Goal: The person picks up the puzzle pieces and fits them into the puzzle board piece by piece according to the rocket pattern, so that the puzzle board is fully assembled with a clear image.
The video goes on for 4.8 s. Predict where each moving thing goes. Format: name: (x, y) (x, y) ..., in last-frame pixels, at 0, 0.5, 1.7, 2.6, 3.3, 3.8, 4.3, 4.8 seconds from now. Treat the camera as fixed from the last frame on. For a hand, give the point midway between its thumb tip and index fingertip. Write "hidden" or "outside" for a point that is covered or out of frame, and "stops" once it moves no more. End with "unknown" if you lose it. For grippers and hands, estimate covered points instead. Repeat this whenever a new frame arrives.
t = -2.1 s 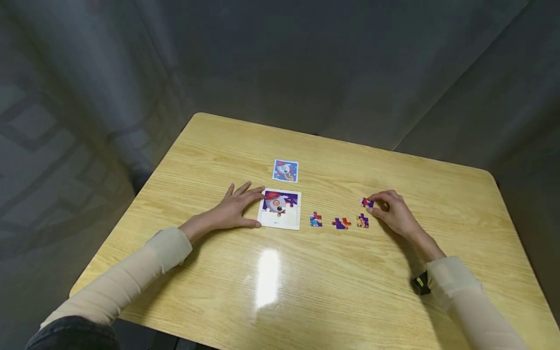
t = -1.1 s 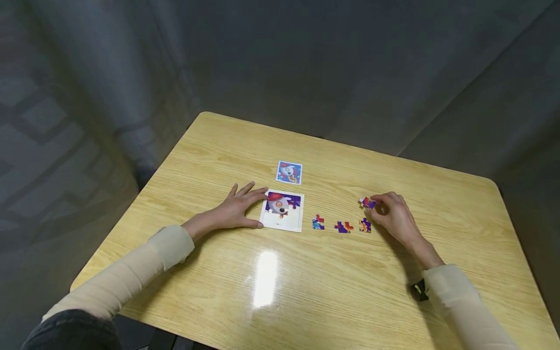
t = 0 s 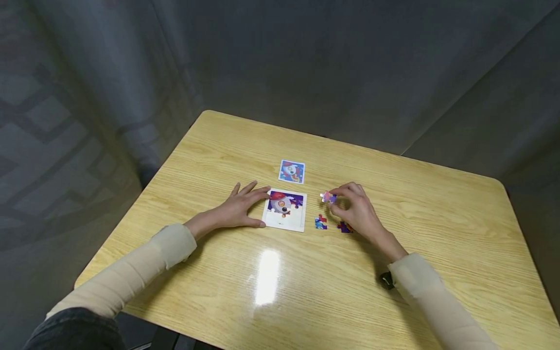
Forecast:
red and purple edge puzzle piece: (328, 197) (313, 200) (297, 208) stops
right hand: (334, 201) (318, 203) (299, 213) (298, 212) (301, 208) (327, 219) (323, 221) (322, 221)

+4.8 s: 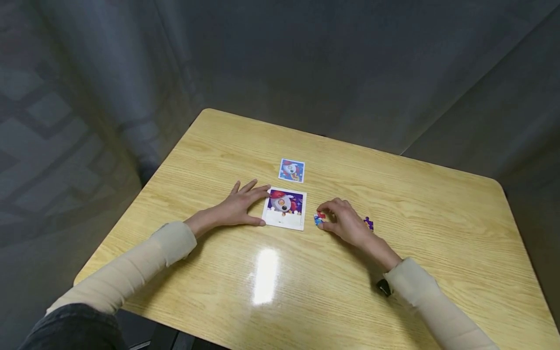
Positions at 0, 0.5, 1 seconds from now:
light blue and red corner puzzle piece: (319, 219) (314, 217) (296, 211)
right hand: (321, 220) (316, 218) (297, 212)

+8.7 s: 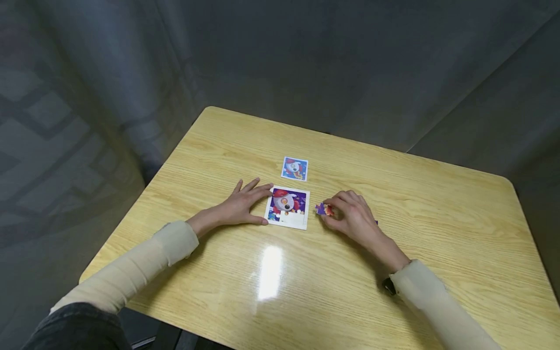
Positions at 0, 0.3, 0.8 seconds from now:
purple and red-orange edge puzzle piece: (324, 210) (307, 210) (289, 216)
right hand: (327, 212) (308, 212) (289, 217)

